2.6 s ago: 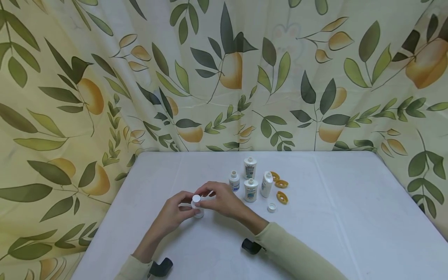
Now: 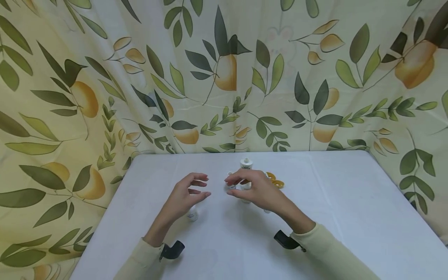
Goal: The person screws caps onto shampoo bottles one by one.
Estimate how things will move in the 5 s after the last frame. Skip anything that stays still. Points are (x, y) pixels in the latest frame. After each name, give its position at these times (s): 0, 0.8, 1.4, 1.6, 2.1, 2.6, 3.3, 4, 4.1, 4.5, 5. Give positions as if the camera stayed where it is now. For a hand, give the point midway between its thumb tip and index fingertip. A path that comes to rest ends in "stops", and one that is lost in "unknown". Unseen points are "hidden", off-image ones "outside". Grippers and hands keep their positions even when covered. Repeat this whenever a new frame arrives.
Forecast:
left hand: (218, 185) (228, 180) (233, 178) (234, 177) (237, 177) (238, 177) stops
right hand: (234, 188) (253, 187) (261, 191) (262, 192) (266, 197) (270, 201) (272, 201) (274, 203) (274, 204) (274, 205) (274, 207)

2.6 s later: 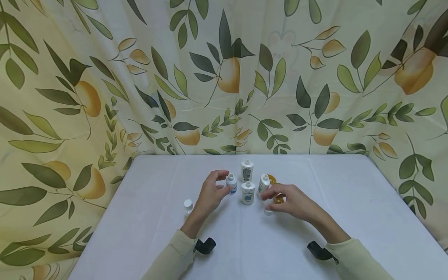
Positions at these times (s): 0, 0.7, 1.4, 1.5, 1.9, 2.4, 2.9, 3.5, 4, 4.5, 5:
small white bottle with blue label: (232, 184) (231, 184) (231, 184) (231, 184) (231, 184) (231, 184) (230, 184) (229, 182) (228, 180) (226, 176) (225, 175)
white screw cap: (269, 211) (269, 211) (269, 211) (269, 211) (268, 210) (268, 209) (268, 209) (267, 207) (266, 203) (265, 201) (263, 195)

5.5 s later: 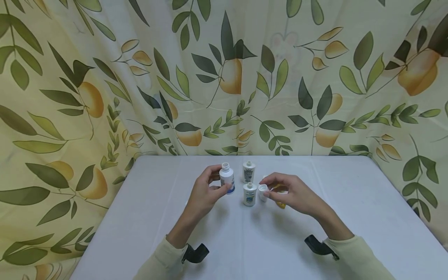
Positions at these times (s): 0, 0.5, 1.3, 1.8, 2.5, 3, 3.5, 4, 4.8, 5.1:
small white bottle with blue label: (227, 178) (229, 181) (237, 182) (240, 184) (243, 185) stops
white screw cap: (263, 190) (263, 182) (259, 173) (253, 168) (248, 168) stops
left hand: (236, 176) (238, 178) (246, 181) (249, 182) (252, 182) stops
right hand: (270, 190) (269, 182) (265, 173) (259, 167) (255, 168) (253, 170) (252, 170) (254, 170) (250, 170) (248, 172)

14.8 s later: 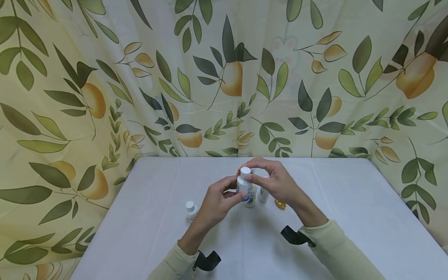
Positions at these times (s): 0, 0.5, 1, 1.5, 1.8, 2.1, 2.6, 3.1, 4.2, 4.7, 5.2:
small white bottle with blue label: (244, 187) (240, 186) (238, 188) (236, 190) (234, 191) (230, 194) (225, 197) (221, 200) (212, 207) (209, 211) (208, 212)
white screw cap: (245, 172) (241, 172) (240, 178) (237, 182) (234, 183) (231, 184) (226, 186) (221, 191) (212, 198) (209, 202) (208, 205)
left hand: (254, 186) (251, 183) (250, 187) (247, 187) (245, 188) (242, 188) (236, 192) (230, 197) (221, 203) (218, 206) (217, 209)
right hand: (250, 174) (247, 174) (246, 179) (242, 183) (240, 184) (237, 185) (232, 188) (227, 192) (219, 198) (216, 202) (215, 205)

